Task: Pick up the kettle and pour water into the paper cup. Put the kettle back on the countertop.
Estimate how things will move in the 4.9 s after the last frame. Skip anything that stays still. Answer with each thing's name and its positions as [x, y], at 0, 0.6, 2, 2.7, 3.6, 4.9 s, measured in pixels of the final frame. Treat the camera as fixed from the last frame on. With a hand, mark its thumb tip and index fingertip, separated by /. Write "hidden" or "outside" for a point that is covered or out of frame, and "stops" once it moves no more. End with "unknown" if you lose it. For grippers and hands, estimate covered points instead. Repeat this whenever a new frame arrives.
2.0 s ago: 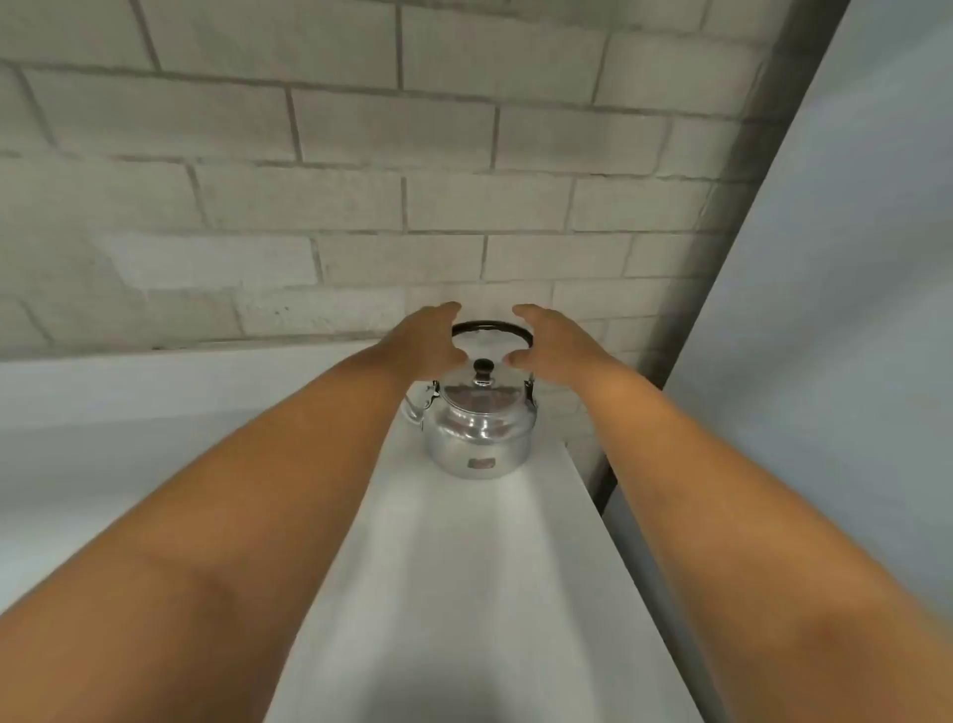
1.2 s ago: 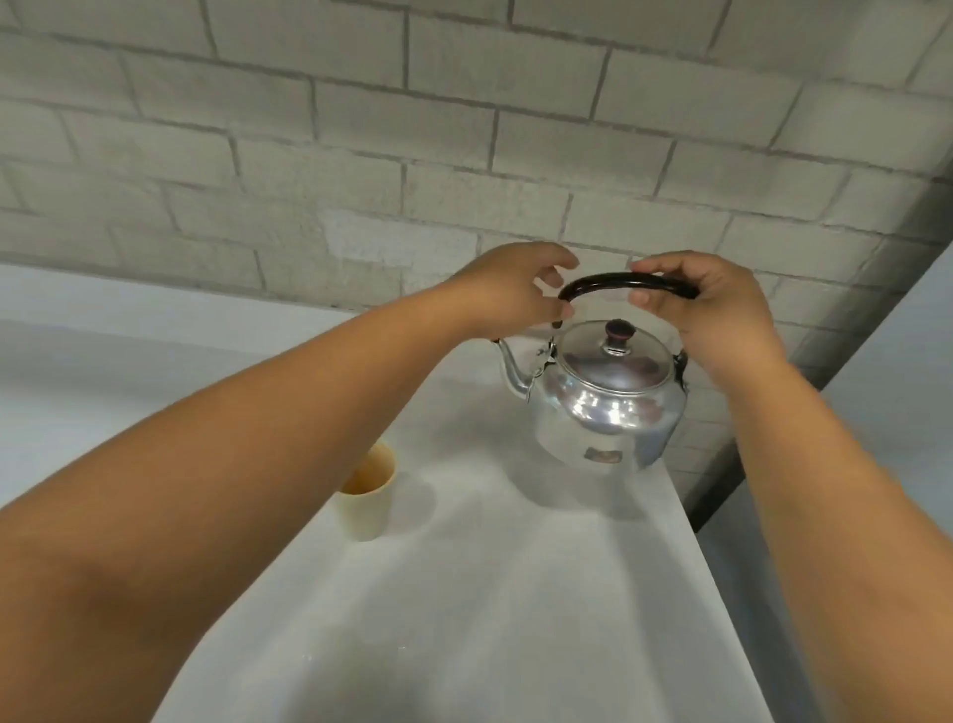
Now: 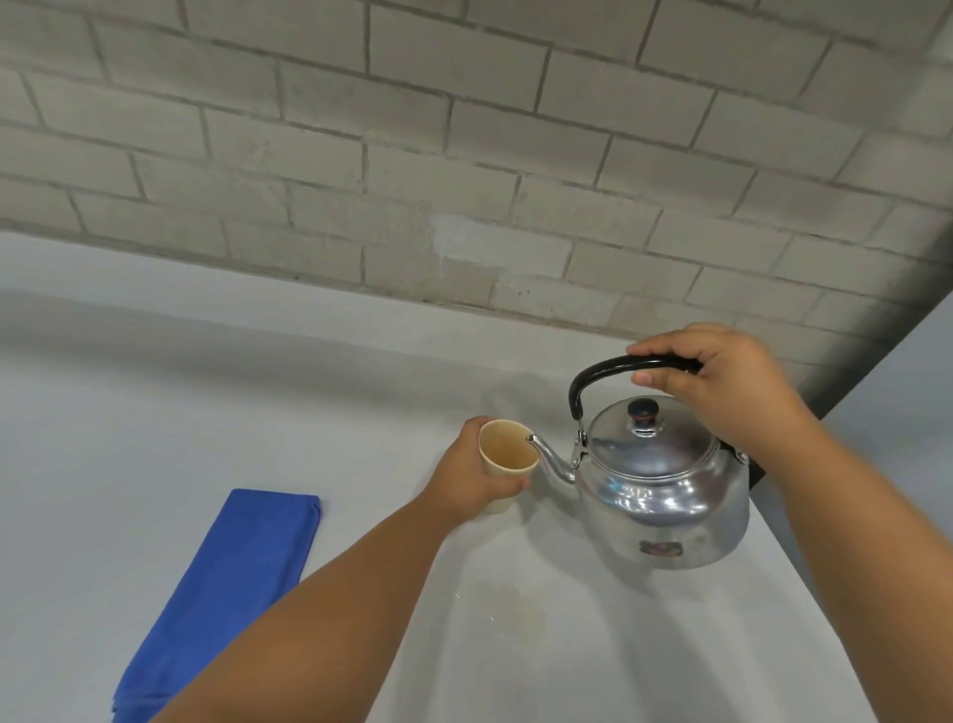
silver kettle with black handle: [660, 487] [668, 477] [674, 479] [676, 475] [689, 495] [668, 403]
left hand: [532, 484]/[506, 425] [529, 486]/[508, 426] [528, 486]/[510, 430] [529, 488]/[510, 429] [660, 391]/[633, 335] [676, 336]/[669, 336]
right hand: [631, 376]/[623, 344] [615, 369]/[601, 342] [611, 367]/[598, 340] [610, 360]/[595, 335] [698, 386]/[701, 367] [704, 346]/[696, 348]

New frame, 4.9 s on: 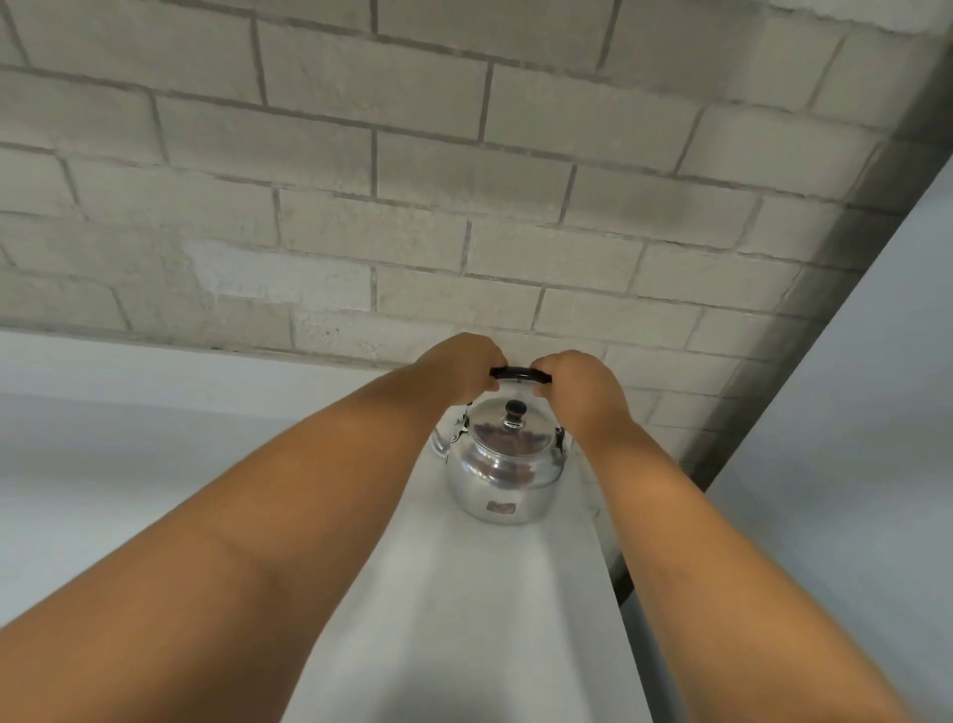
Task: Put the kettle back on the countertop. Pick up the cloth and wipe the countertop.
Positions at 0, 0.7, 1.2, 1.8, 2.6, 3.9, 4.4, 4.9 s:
left hand: [497, 380]/[497, 379] [377, 419]/[384, 370] outside outside outside outside outside outside
right hand: [546, 388]/[539, 391] [417, 390]/[426, 327] outside outside outside outside/[86, 711] outside outside

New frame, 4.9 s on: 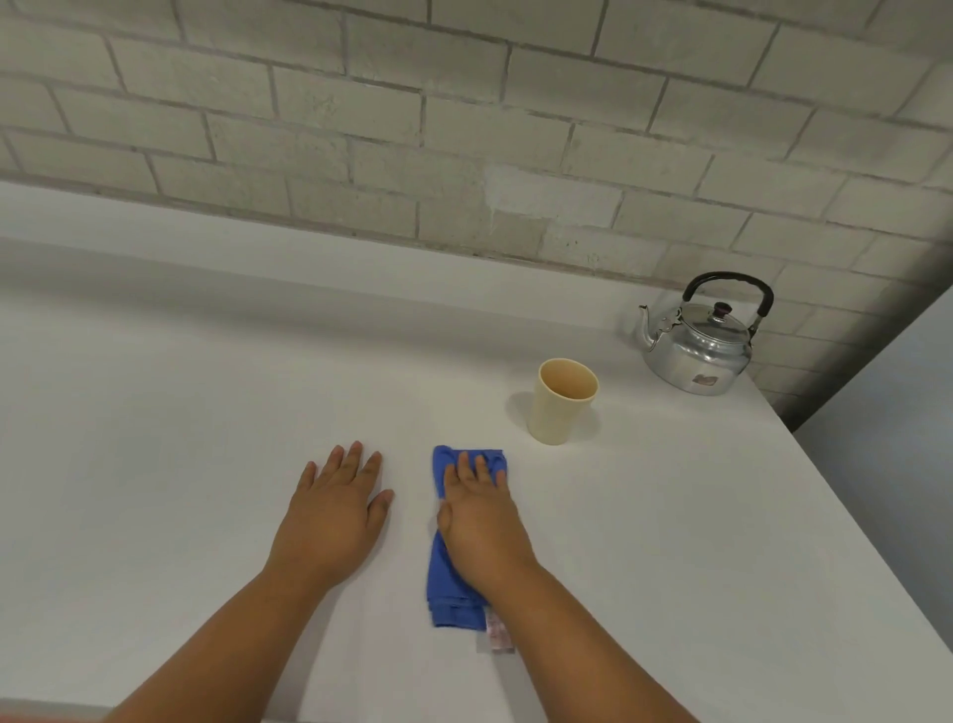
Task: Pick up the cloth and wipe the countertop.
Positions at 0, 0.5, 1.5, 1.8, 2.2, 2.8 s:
folded blue cloth: [459, 537] [477, 537] [463, 500] [393, 480] [353, 465] [346, 471]
left hand: [384, 486]/[373, 442] [378, 494]/[374, 472] [421, 567]/[413, 569] [349, 546]/[330, 536] [303, 510]/[267, 477] [314, 500]/[272, 453]
right hand: [449, 493]/[452, 454] [472, 464]/[462, 448] [470, 420]/[461, 418] [404, 402]/[404, 397] [375, 396]/[382, 398] [362, 403]/[364, 396]

